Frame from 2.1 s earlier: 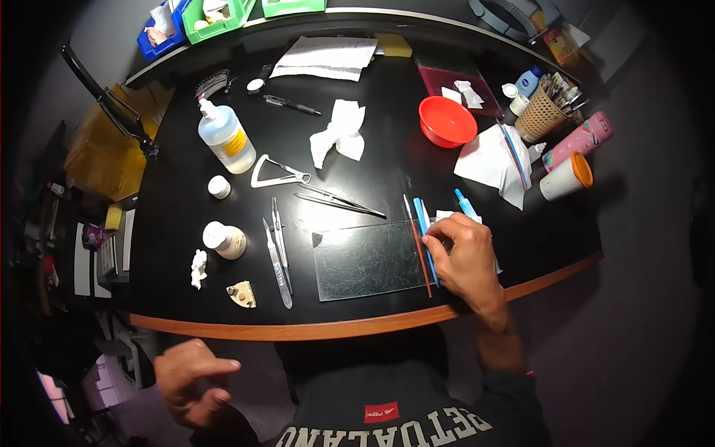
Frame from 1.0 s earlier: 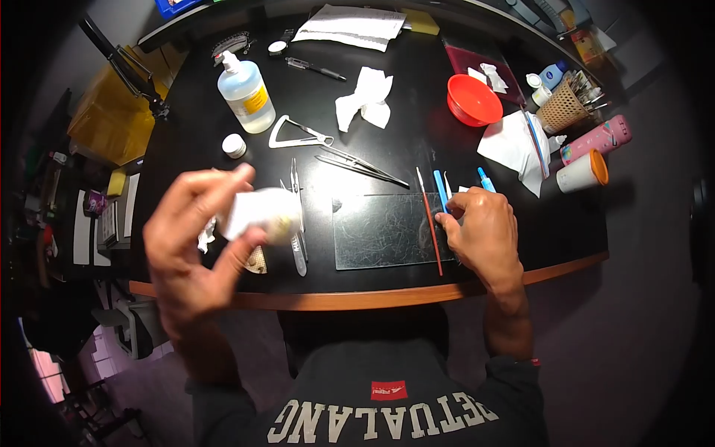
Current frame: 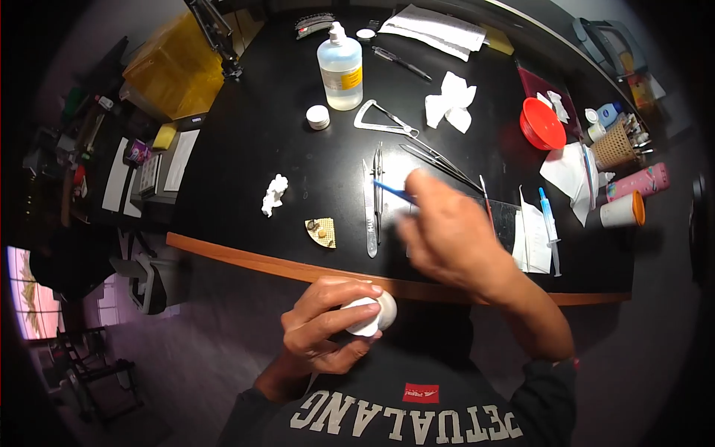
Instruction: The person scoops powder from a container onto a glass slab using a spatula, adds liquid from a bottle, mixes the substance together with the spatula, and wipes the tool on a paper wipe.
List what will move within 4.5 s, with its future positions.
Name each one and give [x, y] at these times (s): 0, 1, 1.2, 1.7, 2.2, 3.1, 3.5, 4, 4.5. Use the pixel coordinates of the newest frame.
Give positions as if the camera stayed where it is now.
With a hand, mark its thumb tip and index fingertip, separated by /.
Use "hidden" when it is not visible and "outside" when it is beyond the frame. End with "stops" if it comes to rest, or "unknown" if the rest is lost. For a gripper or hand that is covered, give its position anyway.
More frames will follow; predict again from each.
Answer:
white flip-top powder container: [371, 313] [388, 266] [395, 267] [395, 260] [414, 248] stops
blue plastic spatula: [404, 197] [417, 290] [407, 236] [519, 228] [563, 238] [472, 254] [483, 251] [510, 253] [502, 280]
thin red-handled brush: [488, 207] [488, 207] [488, 207] [498, 218] [512, 225] stops
left hand: [382, 330]/[378, 307] [407, 283]/[378, 235] [401, 281]/[364, 237] [398, 280]/[368, 244] [417, 267]/[392, 237] [415, 270]/[399, 236] [418, 268]/[395, 229] [414, 266]/[386, 228] [416, 267]/[392, 232]
right hand: [400, 217]/[416, 203] [400, 282]/[395, 258] [386, 245]/[397, 226] [497, 225]/[509, 233] [570, 233]/[540, 229] [457, 248]/[456, 248] [490, 243]/[484, 244] [518, 250]/[514, 249] [497, 288]/[501, 280]

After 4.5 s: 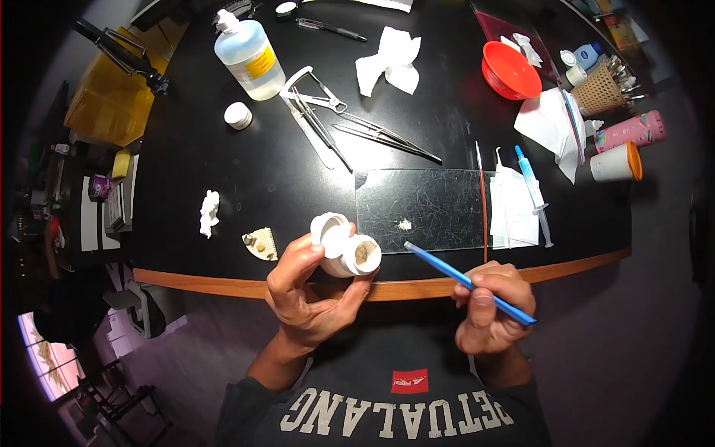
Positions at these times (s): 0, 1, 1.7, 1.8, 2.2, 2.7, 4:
blue plastic spatula: [469, 283] [430, 264] [441, 253] [456, 248] [452, 259] [467, 284] [426, 274]
right hand: [465, 290]/[470, 280] [412, 258]/[414, 254] [454, 241]/[446, 240] [474, 239]/[465, 238] [445, 263]/[449, 255] [471, 295]/[478, 277] [408, 270]/[409, 262]

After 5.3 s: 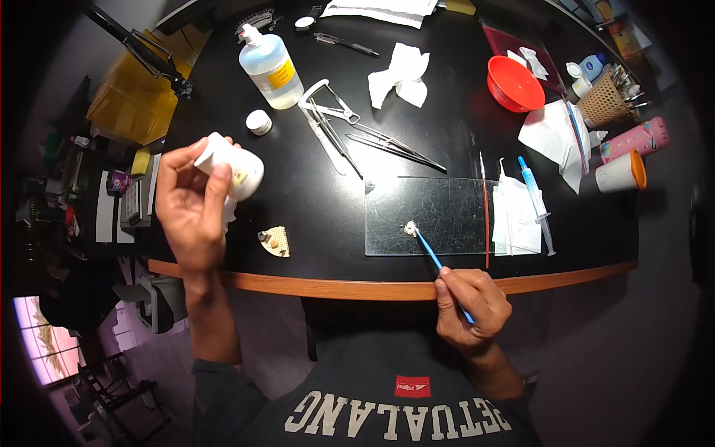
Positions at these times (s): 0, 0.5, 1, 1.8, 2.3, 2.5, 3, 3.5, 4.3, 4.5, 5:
white flip-top powder container: [235, 169] [249, 152] stops
clear squeeze bottle with yellow label: [271, 70] [271, 70] [271, 70] [271, 70] [271, 70] [271, 70] [271, 70] [271, 70] [271, 70] [271, 70] [272, 52]
small translucent bottle cap: [246, 28] [246, 28] [255, 29] [251, 27] [253, 30] [255, 30] [254, 30] [251, 19] [229, 132] stops
left hand: [221, 165]/[209, 141] [253, 134]/[221, 88] [261, 33]/[260, 34] [255, 28]/[254, 27] [268, 26]/[251, 29] [260, 35]/[260, 27] [272, 21]/[254, 26] [272, 21]/[255, 22] [232, 134]/[228, 107] [263, 80]/[241, 37] [276, 54]/[261, 22]
right hand: [437, 280]/[442, 270] [449, 280]/[454, 273] [451, 281]/[455, 273] [443, 281]/[446, 272] [447, 281]/[450, 274] [448, 281]/[451, 274] [444, 281]/[449, 273] [448, 281]/[451, 274] [453, 281]/[455, 272] [446, 285]/[450, 275] [441, 283]/[447, 273]

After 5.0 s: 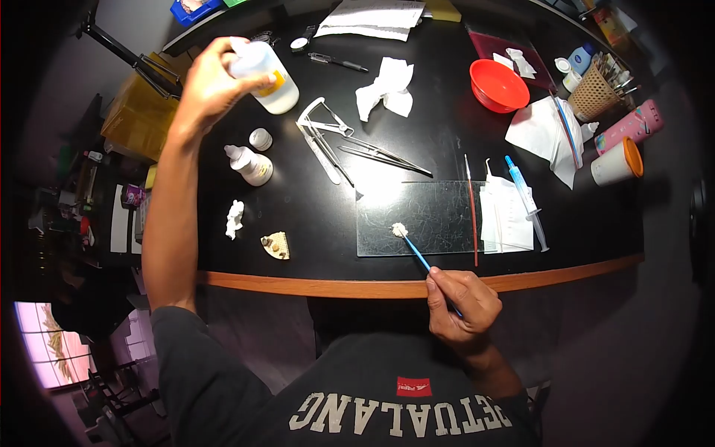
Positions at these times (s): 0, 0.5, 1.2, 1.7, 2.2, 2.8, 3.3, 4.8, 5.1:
blue plastic spatula: [430, 272] [445, 265] [448, 267] [446, 267] [446, 265] [433, 261] [426, 258] [429, 255] [437, 257]
clear squeeze bottle with yellow label: [266, 77] [306, 276] [359, 255] [364, 252] [366, 251] [345, 273] [350, 271] [349, 251] [313, 211]
left hand: [270, 78]/[256, 49] [338, 315]/[301, 222] [357, 274]/[343, 249] [357, 271]/[345, 243] [360, 272]/[348, 241] [363, 296]/[350, 251] [364, 292]/[352, 251] [366, 276]/[353, 230] [353, 232]/[305, 170]
right hand: [428, 280]/[432, 269] [448, 276]/[448, 264] [450, 275]/[451, 262] [449, 274]/[449, 260] [447, 272]/[448, 260] [445, 276]/[437, 255] [434, 274]/[424, 251] [438, 276]/[431, 249] [446, 275]/[440, 247]

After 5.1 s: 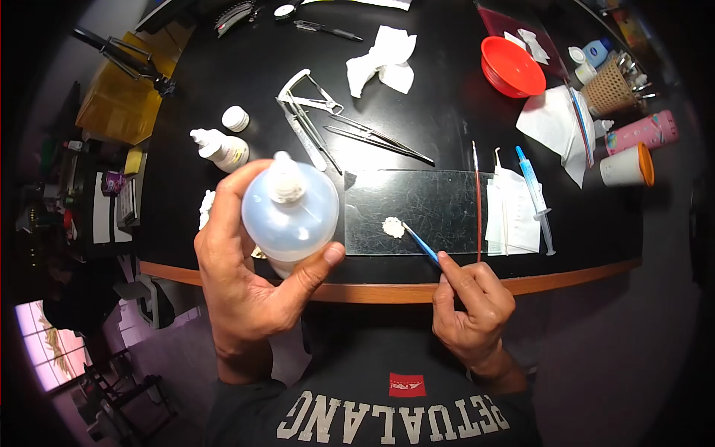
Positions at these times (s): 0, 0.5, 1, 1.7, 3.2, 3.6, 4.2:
clear squeeze bottle with yellow label: [290, 215] [399, 52] [426, 58] [417, 71] stops
left hand: [340, 243]/[280, 163] [443, 83]/[387, 25] [448, 87]/[404, 36] [363, 261]/[358, 224] [364, 261]/[357, 227] unknown
right hand: [445, 280]/[441, 250] [437, 274]/[433, 252] [432, 275]/[428, 254] [432, 279]/[420, 254] [433, 278]/[419, 252] [432, 279]/[420, 253] [436, 282]/[424, 256]

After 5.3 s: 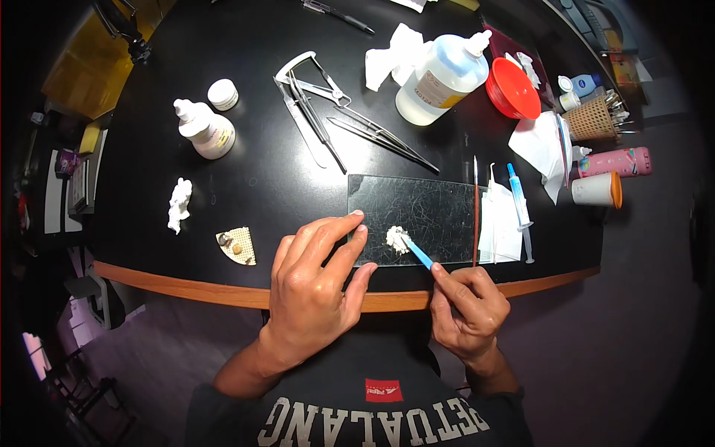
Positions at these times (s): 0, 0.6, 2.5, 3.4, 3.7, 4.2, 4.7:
blue plastic spatula: [432, 266] [422, 270] [426, 272] [418, 273] [418, 271] [433, 268] [420, 265]
right hand: [435, 286]/[431, 263] [430, 288]/[425, 264] [430, 290]/[428, 267] [418, 299]/[419, 270] [424, 293]/[421, 269] [436, 285]/[436, 262] [426, 284]/[421, 260]

